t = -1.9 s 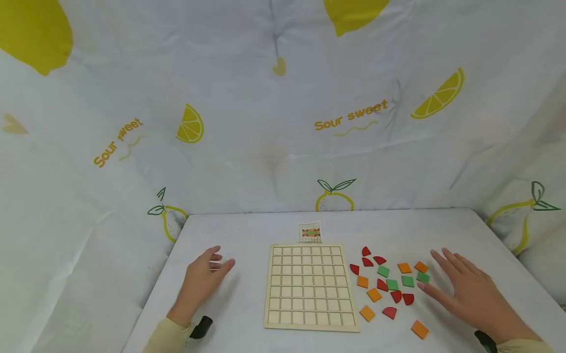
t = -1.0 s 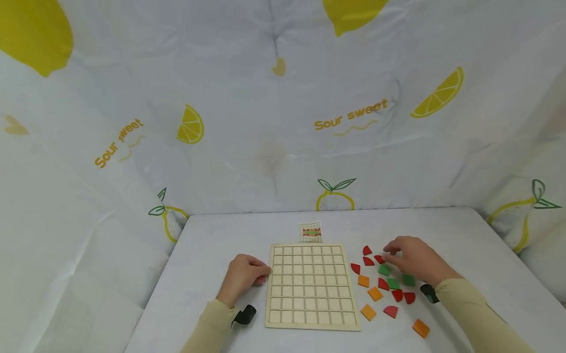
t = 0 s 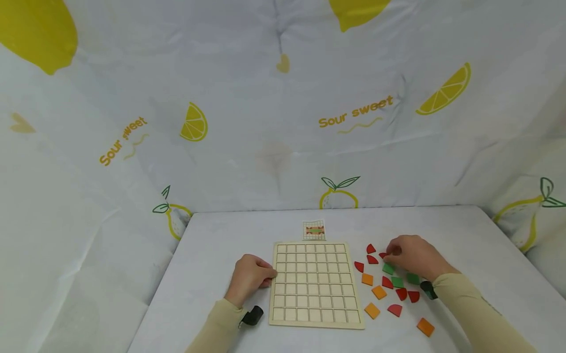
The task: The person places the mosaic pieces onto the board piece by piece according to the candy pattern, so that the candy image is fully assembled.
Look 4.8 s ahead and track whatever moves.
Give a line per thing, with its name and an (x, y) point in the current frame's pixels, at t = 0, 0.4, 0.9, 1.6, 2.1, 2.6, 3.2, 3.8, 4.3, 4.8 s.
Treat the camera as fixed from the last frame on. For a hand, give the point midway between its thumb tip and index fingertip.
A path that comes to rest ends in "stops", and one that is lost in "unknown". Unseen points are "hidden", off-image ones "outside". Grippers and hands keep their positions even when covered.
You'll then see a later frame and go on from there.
red quarter-circle tile: (383, 255) (385, 254) (386, 254) (355, 259) (347, 266) stops
right hand: (394, 261) (395, 262) (395, 260) (362, 263) (355, 268) (354, 268) (352, 268) (352, 269) (353, 268) (391, 258)

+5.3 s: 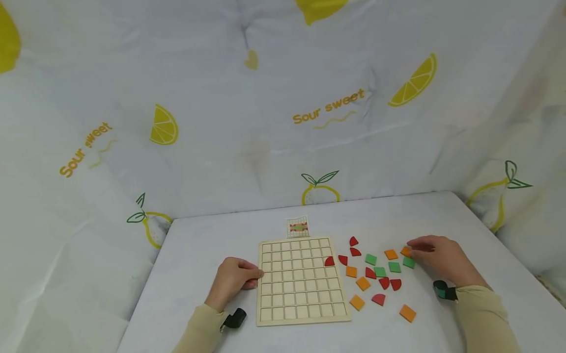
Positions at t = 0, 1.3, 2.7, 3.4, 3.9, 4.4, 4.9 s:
orange square tile: (407, 251) (407, 250) (337, 268) (332, 270) stops
right hand: (416, 252) (417, 252) (345, 270) (340, 272) (339, 274) (357, 267) (404, 288)

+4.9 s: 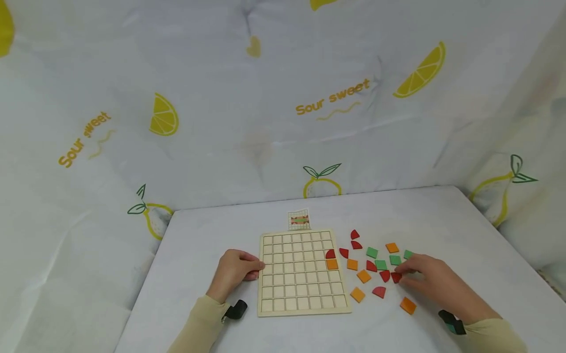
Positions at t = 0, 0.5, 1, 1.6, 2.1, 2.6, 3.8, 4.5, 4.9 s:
right hand: (405, 281) (403, 287) (396, 291) (392, 290) (393, 289) (394, 288) (391, 283) stops

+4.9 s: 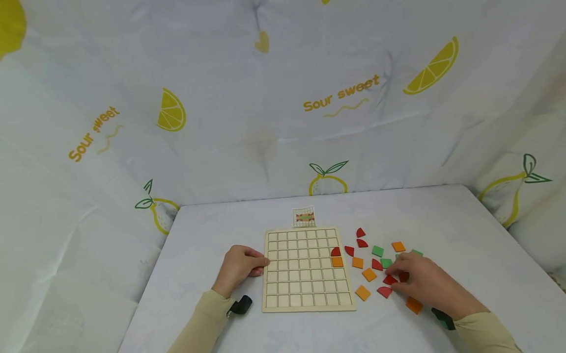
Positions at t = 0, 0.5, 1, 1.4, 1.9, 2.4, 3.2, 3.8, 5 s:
red quarter-circle tile: (389, 279) (384, 276) (347, 265) (341, 269) stops
right hand: (396, 286) (391, 281) (356, 270) (349, 274) (348, 277) (350, 276) (390, 252) (396, 259) (380, 269)

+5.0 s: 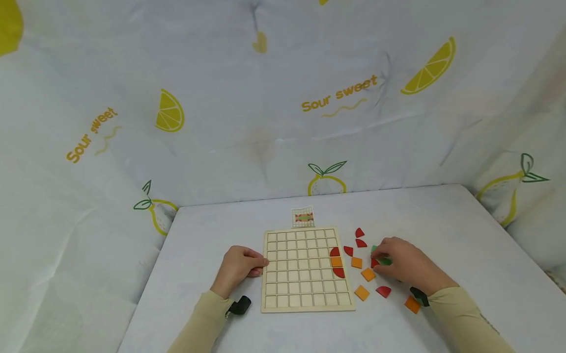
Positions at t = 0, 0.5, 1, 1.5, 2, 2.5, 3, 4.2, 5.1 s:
red quarter-circle tile: (375, 262) (356, 250) (326, 249) (323, 250) stops
green square tile: (414, 255) (414, 255) (414, 255) (414, 255) (414, 255) (414, 255) hidden (413, 254) (352, 253)
right hand: (379, 269) (362, 256) (332, 252) (328, 254) (328, 253) (328, 254) (361, 247) (423, 258) (359, 256)

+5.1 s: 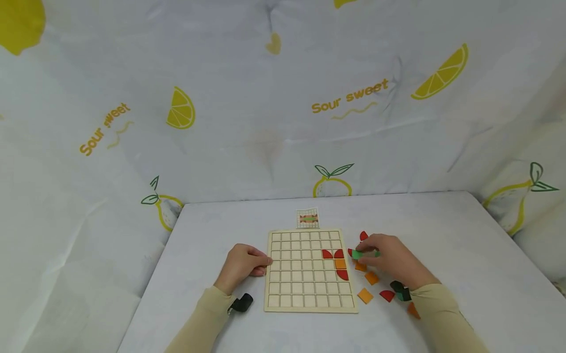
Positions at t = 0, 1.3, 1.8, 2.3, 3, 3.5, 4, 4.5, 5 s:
green square tile: (357, 255) (329, 263) stops
right hand: (364, 258) (337, 265) (336, 266) (336, 266) (382, 258) (407, 274) (413, 287) (413, 285) (402, 282)

